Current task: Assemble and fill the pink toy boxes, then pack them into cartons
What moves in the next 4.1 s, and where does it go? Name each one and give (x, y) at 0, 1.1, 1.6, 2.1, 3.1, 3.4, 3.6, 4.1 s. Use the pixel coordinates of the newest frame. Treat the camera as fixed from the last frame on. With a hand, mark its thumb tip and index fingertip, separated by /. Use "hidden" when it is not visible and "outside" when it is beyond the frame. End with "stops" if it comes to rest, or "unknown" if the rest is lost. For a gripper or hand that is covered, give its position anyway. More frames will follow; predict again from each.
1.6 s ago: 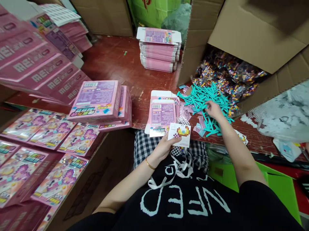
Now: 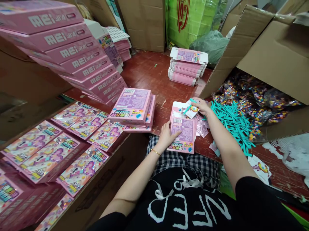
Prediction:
pink toy box: (183, 130) (194, 164) (207, 187) (207, 183) (189, 171) (189, 172) (187, 161) (131, 100)
teal plastic tweezers: (190, 105) (204, 172) (197, 176) (189, 181) hidden hidden hidden hidden
left hand: (182, 131)/(173, 120) (199, 197)/(193, 160) (186, 201)/(190, 184) (194, 205)/(187, 178) (187, 143)/(186, 142) (192, 151)/(186, 140) (184, 152)/(177, 134) (85, 128)/(85, 127)
right hand: (191, 103)/(192, 98) (208, 179)/(203, 163) unknown

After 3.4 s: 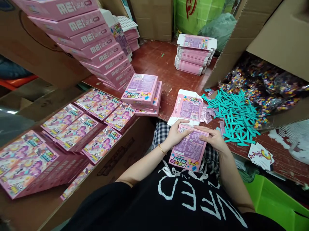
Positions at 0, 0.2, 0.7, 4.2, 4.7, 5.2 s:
pink toy box: (189, 149) (188, 139) (139, 84) (191, 79) (190, 81) (188, 78)
stack of filled pink toy boxes: (142, 91) (142, 91) (142, 91) (192, 63) (191, 65) (191, 61)
left hand: (193, 130)/(188, 122) (186, 130)/(180, 116) (101, 105)/(101, 105) unknown
right hand: (199, 136)/(196, 129) (199, 124)/(198, 117) (146, 67)/(147, 66) (188, 83)/(195, 81) (188, 85)/(194, 82) (192, 84)/(201, 75)

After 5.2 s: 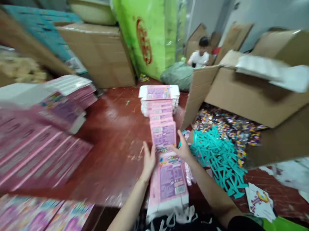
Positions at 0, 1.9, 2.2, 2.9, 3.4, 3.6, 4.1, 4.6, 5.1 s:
white sticker sheet: hidden hidden outside (179, 159) (150, 148) (149, 145) (144, 148) (138, 146) (139, 145)
left hand: (155, 144)/(145, 141) (151, 172)/(144, 159) (150, 173)/(144, 159) (170, 144)/(166, 139) (171, 152)/(168, 148) (168, 150)/(164, 145) (160, 146)/(156, 142) (155, 145)/(152, 141) (154, 146)/(153, 142)
right hand: (170, 145)/(177, 130) (266, 89)/(289, 67) outside (197, 176)/(197, 163) (180, 154)/(182, 155) (177, 153)/(178, 151) (167, 140)/(170, 129) (163, 126)/(167, 111) (163, 118)/(167, 118)

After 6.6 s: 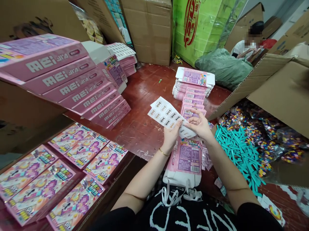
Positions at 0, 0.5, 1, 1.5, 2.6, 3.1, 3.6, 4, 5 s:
white sticker sheet: (170, 117) (168, 120) (163, 120) (162, 119) (164, 116) (166, 118) (166, 121) (163, 122) (149, 123)
left hand: (181, 121)/(178, 118) (178, 118)/(175, 116) (172, 118)/(168, 115) (171, 117)/(166, 115) (174, 119)/(172, 117) (173, 118)/(169, 115) (173, 117)/(169, 114) (165, 114)/(161, 112) (154, 122)/(134, 119)
right hand: (184, 125)/(189, 111) (187, 121)/(191, 109) (195, 99)/(195, 89) (196, 93)/(195, 94) (177, 121)/(180, 122) (175, 125)/(180, 122) (176, 120)/(177, 123) (172, 113)/(174, 110) (195, 90)/(196, 89)

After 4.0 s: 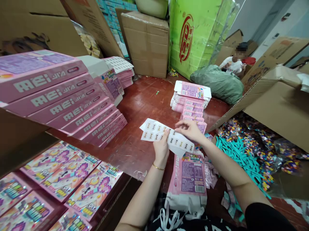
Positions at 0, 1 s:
white sticker sheet: (167, 137) (149, 137)
left hand: (169, 128)/(164, 126) (154, 135)/(134, 132)
right hand: (177, 127)/(178, 124) (195, 102)/(196, 100)

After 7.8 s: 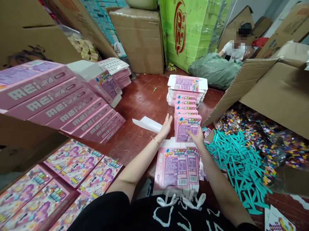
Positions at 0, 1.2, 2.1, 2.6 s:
white sticker sheet: (147, 124) (151, 127) (173, 138) (179, 152)
right hand: (187, 131)/(194, 125) (190, 137)/(198, 127) (188, 146)/(194, 134) (185, 150)/(182, 151)

